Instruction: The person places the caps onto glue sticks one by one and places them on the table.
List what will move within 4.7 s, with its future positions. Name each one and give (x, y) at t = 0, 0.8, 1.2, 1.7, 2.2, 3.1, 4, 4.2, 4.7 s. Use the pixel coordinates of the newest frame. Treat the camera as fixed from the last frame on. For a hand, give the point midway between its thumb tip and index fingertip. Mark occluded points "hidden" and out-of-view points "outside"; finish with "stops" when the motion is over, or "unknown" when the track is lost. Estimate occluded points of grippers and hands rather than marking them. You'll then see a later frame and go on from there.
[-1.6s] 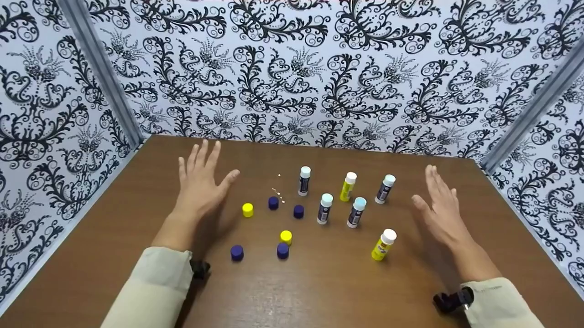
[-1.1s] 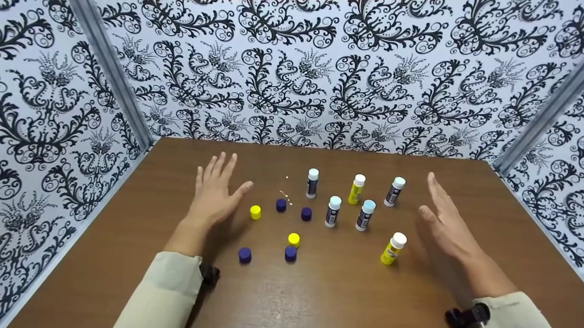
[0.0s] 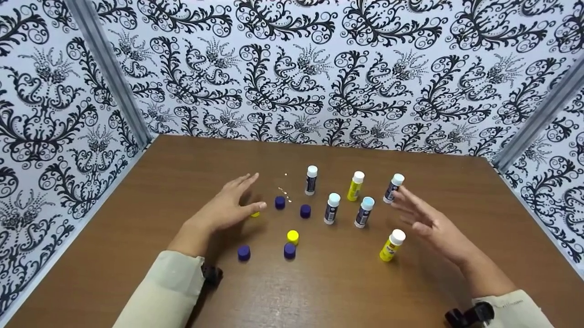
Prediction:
left hand: (263, 192) (266, 207) (264, 210) (259, 212) (256, 213) (256, 214) (258, 215) stops
right hand: (405, 207) (392, 229) (391, 237) (390, 245) (391, 248) (391, 248) (390, 243) stops

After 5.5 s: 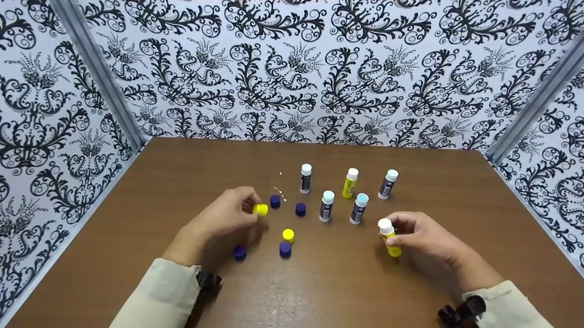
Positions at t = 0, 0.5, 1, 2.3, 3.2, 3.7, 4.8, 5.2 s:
yellow glue stick cap: (260, 210) (266, 210) (276, 211) (296, 219) (308, 226) (314, 231) (322, 240) (325, 243)
yellow glue stick: (390, 238) (389, 237) (386, 237) (377, 237) (371, 238) (368, 239) (355, 246) (353, 249)
left hand: (261, 215) (267, 215) (277, 217) (296, 225) (308, 233) (314, 237) (322, 247) (324, 251)
right hand: (385, 238) (384, 238) (381, 239) (371, 239) (365, 243) (361, 244) (349, 252) (346, 255)

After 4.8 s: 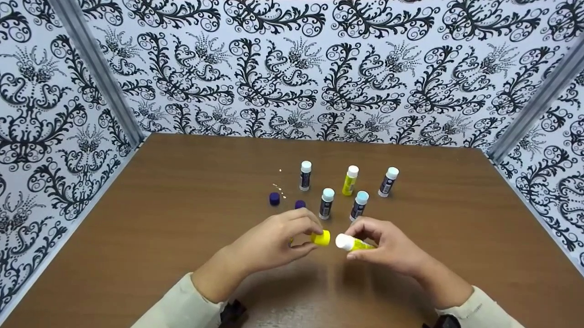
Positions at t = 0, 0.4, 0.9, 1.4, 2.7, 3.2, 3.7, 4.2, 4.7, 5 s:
yellow glue stick cap: (321, 238) (324, 241) (328, 246) (329, 249) (329, 247) (327, 241) (325, 240) (328, 241) stops
yellow glue stick: (355, 244) (353, 247) (351, 251) (351, 253) (349, 250) (345, 243) stops
left hand: (321, 245) (323, 249) (327, 254) (330, 256) (330, 253) (327, 247) (326, 246) (329, 246) stops
right hand: (348, 250) (346, 253) (343, 256) (343, 258) (337, 255) (332, 249) stops

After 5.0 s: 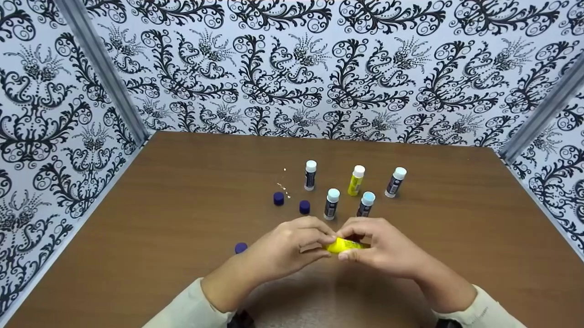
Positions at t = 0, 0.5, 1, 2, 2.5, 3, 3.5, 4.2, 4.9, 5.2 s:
yellow glue stick cap: (335, 245) (332, 244) (330, 241) (333, 225) (345, 207) (360, 190) (384, 173) (408, 162) (421, 160) (425, 162)
yellow glue stick: (350, 246) (349, 245) (347, 243) (351, 231) (359, 216) (371, 200) (391, 184) (408, 179) (420, 178) (423, 179)
left hand: (335, 253) (332, 252) (329, 247) (314, 237) (299, 226) (290, 220) (287, 218) (283, 219) (274, 221) (272, 222)
right hand: (336, 253) (334, 252) (333, 249) (340, 236) (351, 220) (364, 204) (386, 186) (405, 173) (418, 172) (421, 172)

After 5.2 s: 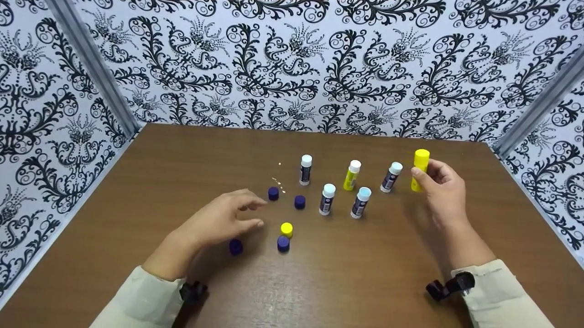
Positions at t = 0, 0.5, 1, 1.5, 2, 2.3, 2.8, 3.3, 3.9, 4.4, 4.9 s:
left hand: (267, 218) (263, 225) (261, 228) (259, 234) (254, 248) (250, 254) (246, 255) stops

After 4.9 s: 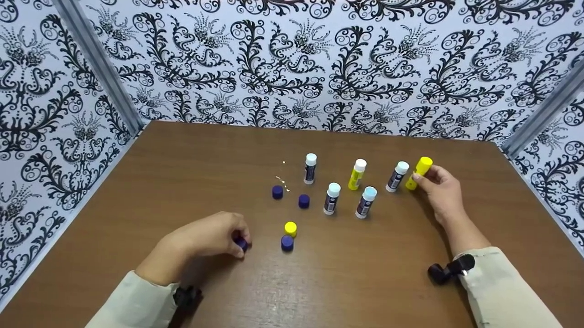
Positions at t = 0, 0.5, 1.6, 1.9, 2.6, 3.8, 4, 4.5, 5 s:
dark blue glue stick cap: (241, 243) (243, 243) (250, 234) (252, 232) (256, 228) (259, 223) (260, 224) (262, 224) (265, 226)
left hand: (247, 254) (247, 253) (256, 240) (259, 238) (262, 236) (264, 229) (264, 230) (265, 231) (268, 233)
right hand: (417, 174) (419, 174) (421, 171) (427, 168) (443, 159) (422, 160) (419, 160) (410, 163) (405, 167)

